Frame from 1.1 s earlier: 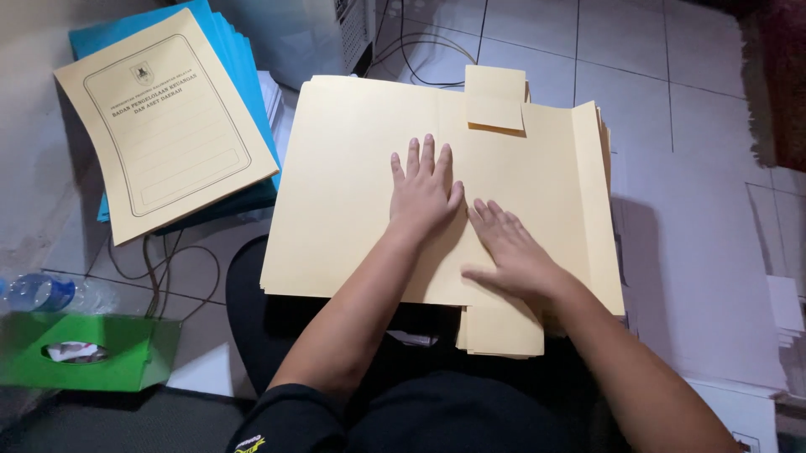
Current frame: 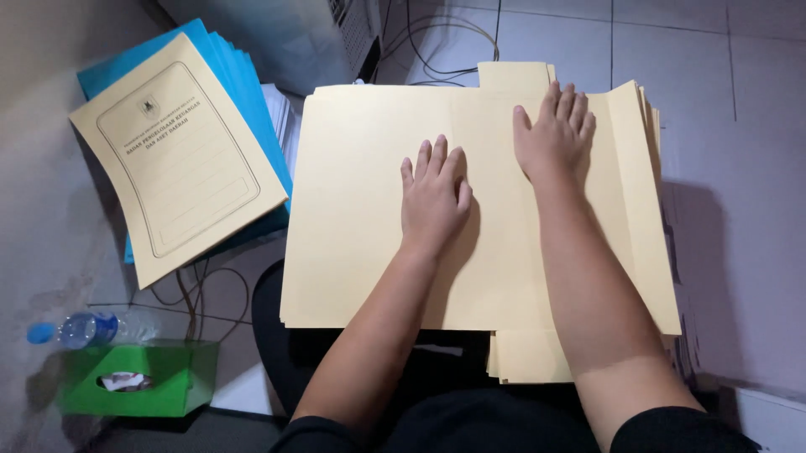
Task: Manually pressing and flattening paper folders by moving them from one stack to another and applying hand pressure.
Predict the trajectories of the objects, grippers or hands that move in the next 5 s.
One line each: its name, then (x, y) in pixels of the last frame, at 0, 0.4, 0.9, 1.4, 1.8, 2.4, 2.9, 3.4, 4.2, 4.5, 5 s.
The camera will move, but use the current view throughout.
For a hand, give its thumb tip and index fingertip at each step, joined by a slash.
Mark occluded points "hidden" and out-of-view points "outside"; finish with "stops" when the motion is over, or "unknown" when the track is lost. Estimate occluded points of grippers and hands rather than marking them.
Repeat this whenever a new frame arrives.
cream paper folder: (472, 211) (476, 225) (492, 237) (492, 226) (395, 237) stops
cream paper folder: (176, 157) (176, 157) (176, 157) (176, 157) (176, 157) (176, 157) (178, 166) (178, 165) (388, 190) (540, 235) (557, 229)
left hand: (461, 184)/(460, 152) (462, 197)/(451, 163) (348, 174)/(317, 158) (362, 163)/(332, 145) (357, 163)/(330, 146) (298, 196)/(279, 171) (285, 212)/(266, 184) (275, 202)/(257, 188) (486, 275)/(481, 274) (534, 273)/(523, 259) (469, 220)/(466, 187)
right hand: (520, 109)/(557, 88) (597, 165)/(636, 146) (604, 188)/(640, 164) (596, 230)/(632, 198) (448, 231)/(469, 182) (365, 227)/(376, 178) (365, 228)/(377, 181) (364, 228)/(374, 182) (469, 193)/(434, 180) (606, 279)/(621, 230) (626, 274)/(647, 222)

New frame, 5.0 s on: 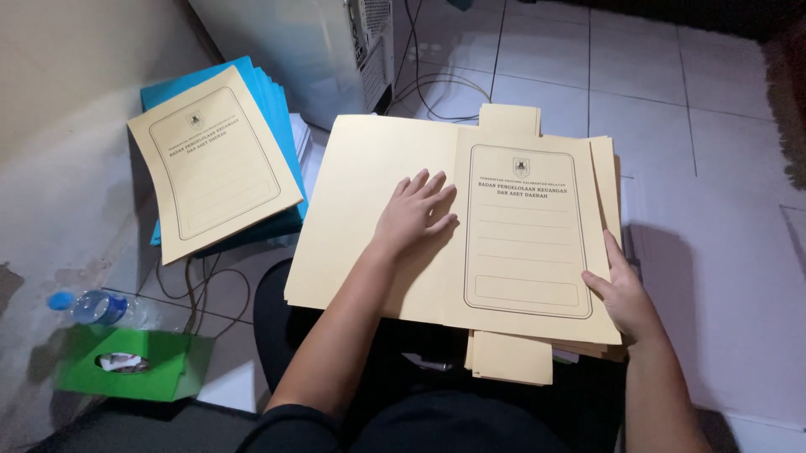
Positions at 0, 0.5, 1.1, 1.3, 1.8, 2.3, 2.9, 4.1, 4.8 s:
cream paper folder: (529, 230) (527, 229) (528, 231) (527, 231) (528, 231) (527, 230) (533, 207) (472, 227) (467, 228)
left hand: (455, 218)/(454, 192) (458, 220)/(453, 185) (457, 220)/(454, 188) (456, 219)/(455, 188) (457, 220)/(458, 189) (457, 218)/(455, 185) (454, 212)/(456, 183) (466, 198)/(468, 175) (471, 196)/(472, 181)
right hand: (586, 272)/(605, 231) (590, 272)/(608, 235) (593, 273)/(604, 236) (589, 273)/(602, 238) (586, 271)/(609, 239) (589, 271)/(608, 231) (533, 233)/(537, 201) (433, 273)/(453, 241) (512, 245)/(538, 220)

